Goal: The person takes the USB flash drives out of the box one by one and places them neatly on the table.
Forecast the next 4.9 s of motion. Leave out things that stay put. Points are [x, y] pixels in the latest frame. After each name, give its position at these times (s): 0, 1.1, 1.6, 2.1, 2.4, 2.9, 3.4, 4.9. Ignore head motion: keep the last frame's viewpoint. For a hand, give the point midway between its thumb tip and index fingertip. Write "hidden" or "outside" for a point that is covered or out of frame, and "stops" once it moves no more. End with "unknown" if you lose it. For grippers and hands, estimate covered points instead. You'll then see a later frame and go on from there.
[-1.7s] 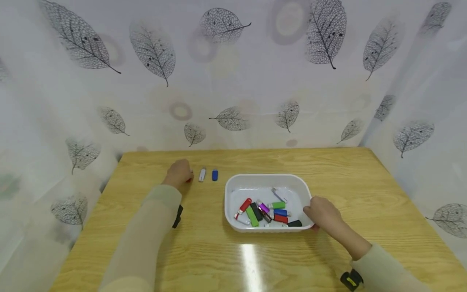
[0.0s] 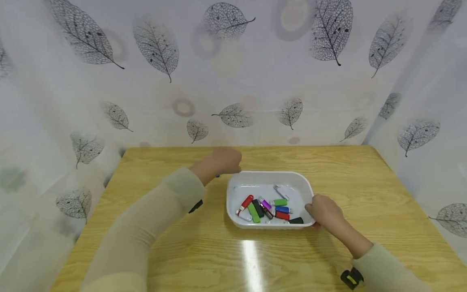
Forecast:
bright red USB flash drive: [247, 202] hidden hidden [258, 195] [260, 192] [260, 192] hidden [241, 173]
lime green USB flash drive: [254, 213] [254, 213] [263, 218] [278, 205] stops
black USB flash drive: [258, 208] [258, 208] [266, 213] [284, 205] stops
purple USB flash drive: [266, 204] [266, 204] [271, 204] [288, 194] stops
dark brown USB flash drive: [268, 213] [268, 213] [272, 213] [290, 208] stops
left hand: [234, 170] [246, 224] [251, 218] [266, 200] [267, 189] [264, 188] [268, 185] [247, 172]

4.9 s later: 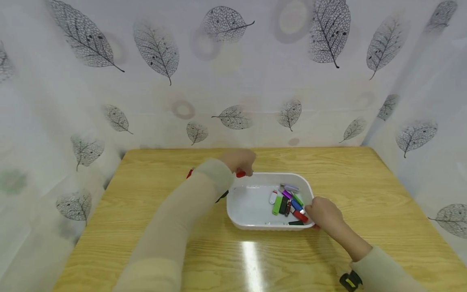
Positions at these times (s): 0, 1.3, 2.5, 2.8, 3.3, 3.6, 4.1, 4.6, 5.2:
bright red USB flash drive: [240, 174] [171, 166] [175, 179] [175, 178] [176, 175] stops
left hand: [246, 173] [175, 163] [176, 174] [175, 173] [174, 173] [175, 169] [184, 164] [199, 164] [225, 166]

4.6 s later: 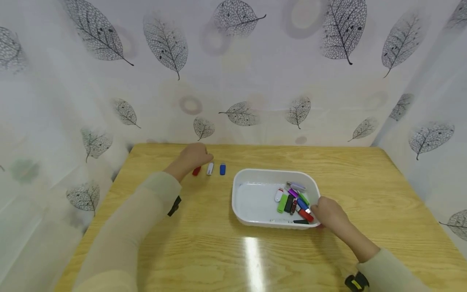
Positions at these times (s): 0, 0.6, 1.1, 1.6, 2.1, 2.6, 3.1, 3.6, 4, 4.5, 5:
left hand: [206, 160] [232, 163] [267, 175] [284, 181] [283, 191] [283, 193] [280, 194] [278, 195] [279, 193] [267, 190] [254, 179]

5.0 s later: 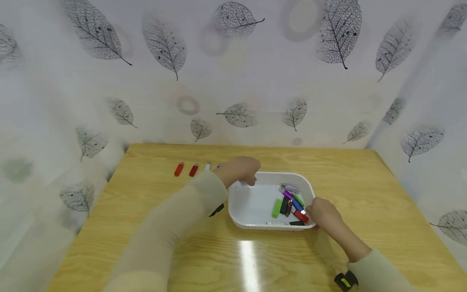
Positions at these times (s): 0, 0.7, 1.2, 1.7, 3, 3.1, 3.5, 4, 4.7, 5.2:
white USB flash drive with red end: hidden [222, 169] [189, 168] [159, 170] [162, 170] [162, 170] [163, 173] [164, 173] hidden hidden
left hand: [251, 180] [216, 171] [184, 171] [153, 172] [160, 170] [160, 170] [160, 171] [162, 171] [170, 172] [197, 170]

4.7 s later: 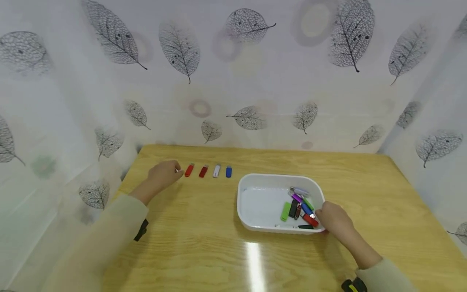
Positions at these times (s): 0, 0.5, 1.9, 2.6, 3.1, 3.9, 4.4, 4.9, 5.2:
lime green USB flash drive: [285, 211] [285, 211] [285, 211] [285, 211] [285, 211] [285, 211] [284, 213] [274, 211] [274, 207]
left hand: [181, 172] [207, 171] [270, 184] [274, 184] [282, 198] [282, 204] [281, 205] [278, 205] [276, 208]

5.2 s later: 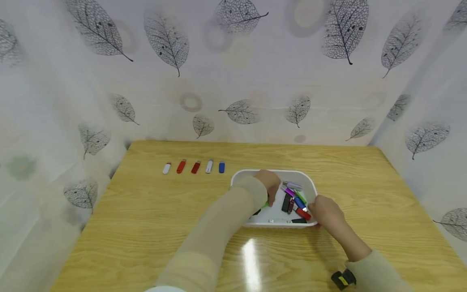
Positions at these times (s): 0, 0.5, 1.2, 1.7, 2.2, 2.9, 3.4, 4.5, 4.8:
lime green USB flash drive: [267, 203] [263, 192] [251, 183] [228, 174] [220, 183] [220, 188] [220, 186] hidden hidden
left hand: [270, 203] [265, 191] [254, 176] [230, 169] [223, 176] [221, 179] [222, 176] [249, 172] [260, 178]

